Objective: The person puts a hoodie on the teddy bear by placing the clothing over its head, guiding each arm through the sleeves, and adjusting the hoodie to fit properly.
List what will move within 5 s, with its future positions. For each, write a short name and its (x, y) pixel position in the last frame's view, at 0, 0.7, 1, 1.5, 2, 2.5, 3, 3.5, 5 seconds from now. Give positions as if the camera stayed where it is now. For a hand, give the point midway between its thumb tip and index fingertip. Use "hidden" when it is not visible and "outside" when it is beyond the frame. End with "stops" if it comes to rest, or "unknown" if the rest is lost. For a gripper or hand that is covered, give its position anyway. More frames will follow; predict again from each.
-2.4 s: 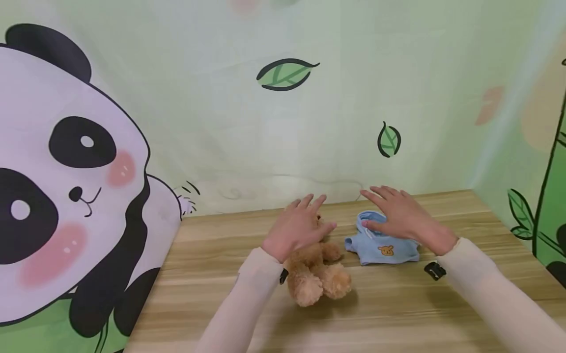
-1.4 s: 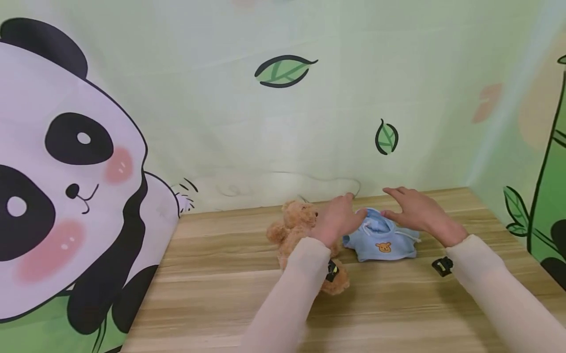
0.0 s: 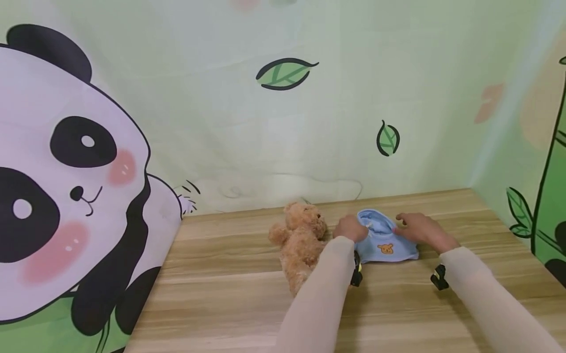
light blue toy hoodie: (382, 239) (382, 239) (383, 240) (383, 232) (382, 222) (374, 215) (354, 209) (332, 212) (312, 234)
left hand: (353, 226) (350, 230) (351, 232) (356, 222) (353, 211) (345, 204) (326, 198) (303, 200) (285, 223)
right hand: (382, 220) (384, 228) (384, 227) (384, 218) (382, 206) (376, 200) (361, 196) (343, 199) (323, 227)

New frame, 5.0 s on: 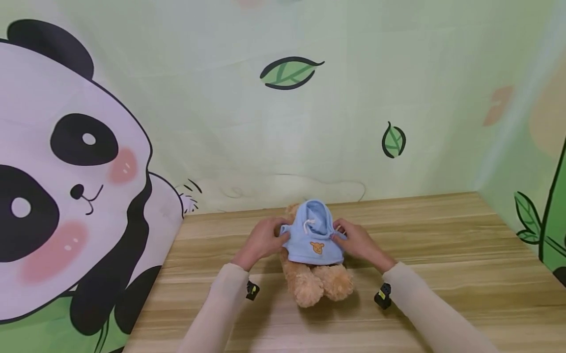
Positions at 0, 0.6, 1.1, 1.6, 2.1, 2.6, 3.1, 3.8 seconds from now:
light blue toy hoodie: (314, 236) (307, 235) (314, 231) (333, 235) (336, 238) (334, 238) (331, 233) (331, 230)
brown teddy bear: (314, 269) (311, 268) (319, 265) (338, 270) (339, 271) (338, 271) (336, 267) (336, 261)
left hand: (287, 224) (280, 224) (283, 224) (301, 229) (301, 226) (322, 254) (319, 244) (317, 237)
right hand: (325, 229) (318, 232) (327, 224) (347, 225) (349, 226) (347, 225) (339, 242) (342, 235)

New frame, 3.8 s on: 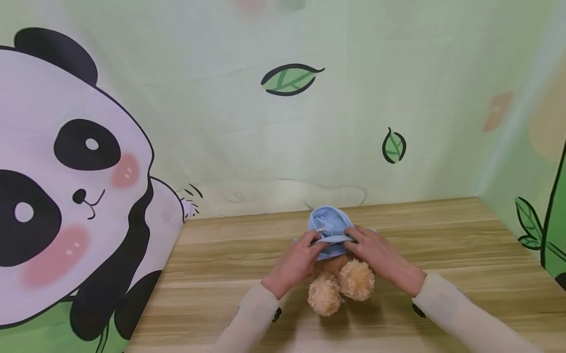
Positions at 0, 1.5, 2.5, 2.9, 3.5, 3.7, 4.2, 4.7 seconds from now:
light blue toy hoodie: (332, 236) (343, 206) (339, 198) (340, 201) (344, 209) (344, 211) (341, 211) (338, 212)
brown teddy bear: (336, 268) (351, 271) (351, 271) (351, 271) (351, 271) (351, 271) (348, 268) (339, 261)
left hand: (318, 242) (322, 203) (321, 199) (320, 205) (329, 213) (333, 216) (331, 222) (321, 224)
right hand: (342, 241) (347, 202) (344, 197) (347, 207) (343, 216) (345, 218) (346, 225) (341, 222)

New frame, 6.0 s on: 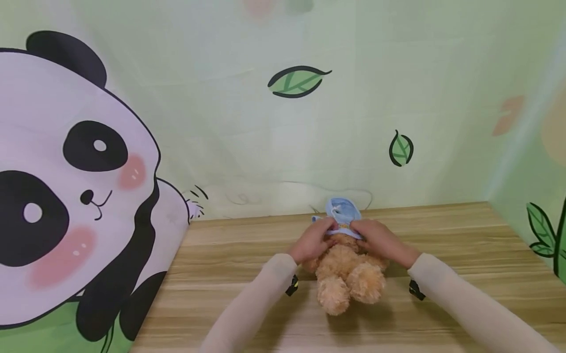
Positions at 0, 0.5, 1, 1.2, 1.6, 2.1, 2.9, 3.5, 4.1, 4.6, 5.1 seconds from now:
left hand: (328, 231) (323, 232) (315, 231) (314, 231) (311, 234) (313, 234) (318, 230) (319, 230) (320, 229) (313, 233) (315, 233)

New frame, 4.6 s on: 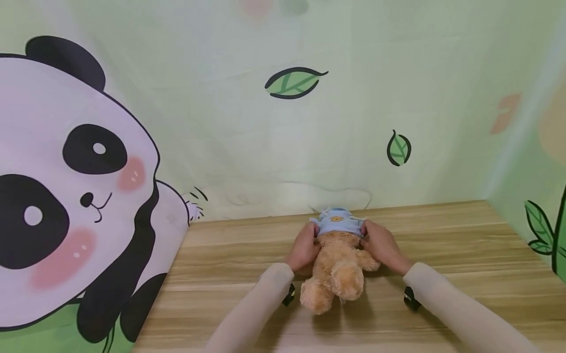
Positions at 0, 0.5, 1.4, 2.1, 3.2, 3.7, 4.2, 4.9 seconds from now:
light blue toy hoodie: (338, 222) (338, 221) (336, 219) (337, 223) (334, 226) (334, 228) (333, 230) (333, 235)
left hand: (312, 233) (315, 233) (317, 227) (314, 235) (322, 240) (322, 245) (322, 250) (318, 246)
right hand: (352, 231) (349, 232) (345, 227) (348, 233) (343, 239) (343, 243) (342, 249) (338, 246)

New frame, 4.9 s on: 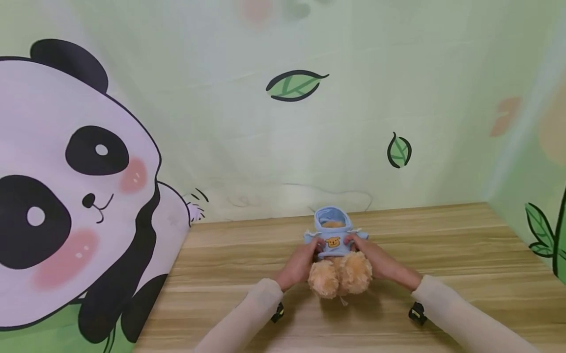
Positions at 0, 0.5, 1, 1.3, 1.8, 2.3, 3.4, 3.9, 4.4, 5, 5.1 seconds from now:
light blue toy hoodie: (333, 236) (335, 242) (334, 241) (335, 246) (335, 244) (335, 246) stops
left hand: (318, 247) (324, 256) (322, 250) (323, 256) (323, 249) (324, 255) (316, 259) (324, 254) stops

